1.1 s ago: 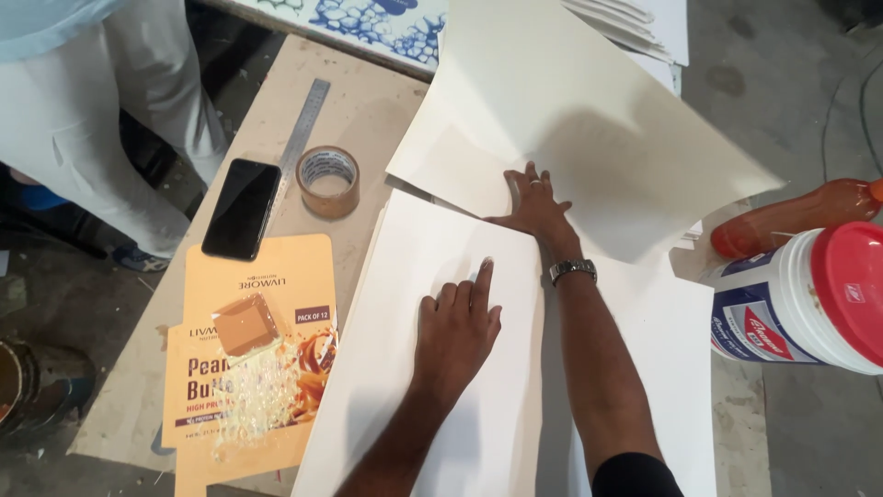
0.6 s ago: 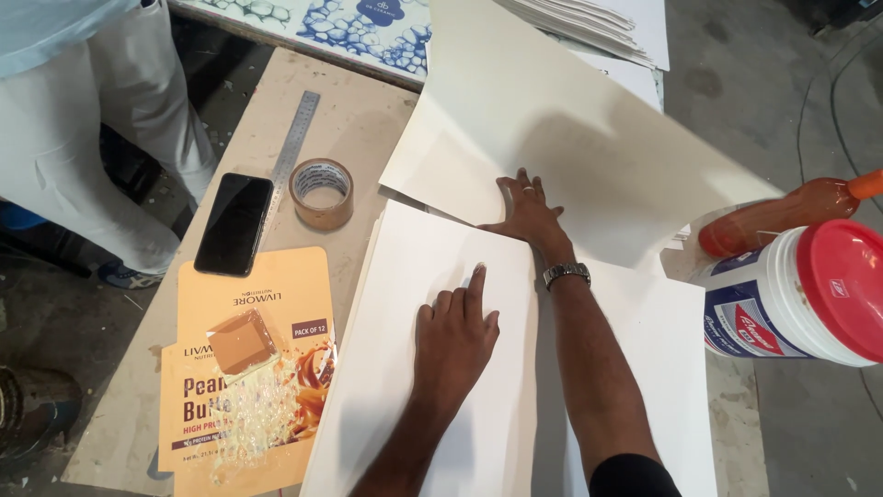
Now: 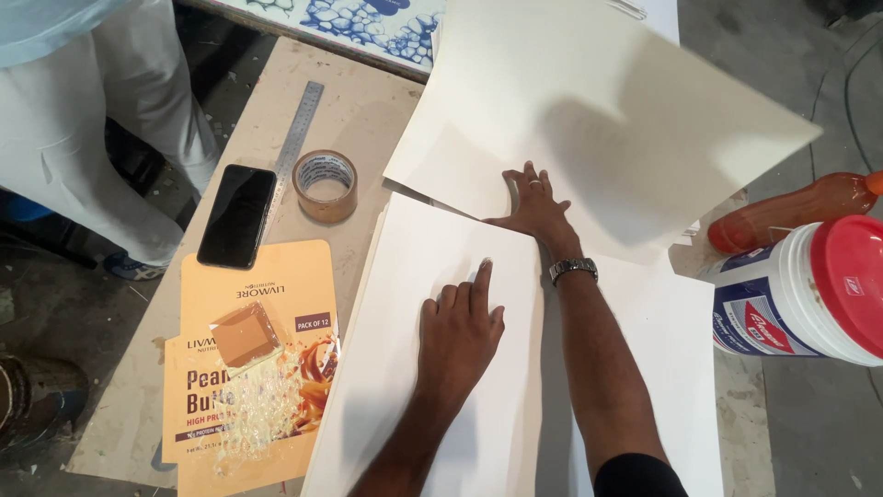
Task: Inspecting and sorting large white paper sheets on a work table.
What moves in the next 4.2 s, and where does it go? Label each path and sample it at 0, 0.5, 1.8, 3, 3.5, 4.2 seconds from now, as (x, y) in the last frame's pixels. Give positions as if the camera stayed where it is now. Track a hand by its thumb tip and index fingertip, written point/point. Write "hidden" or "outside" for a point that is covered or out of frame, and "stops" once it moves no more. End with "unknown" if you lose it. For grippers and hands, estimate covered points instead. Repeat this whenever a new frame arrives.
large off-white paper sheet: (579, 117) (554, 121) (592, 114) (614, 109) (586, 114) (591, 114)
right hand: (482, 229)/(507, 175) (482, 227)/(507, 173) (498, 192)/(509, 171) (503, 189)/(508, 170) (498, 197)/(507, 174) (497, 195)/(506, 174)

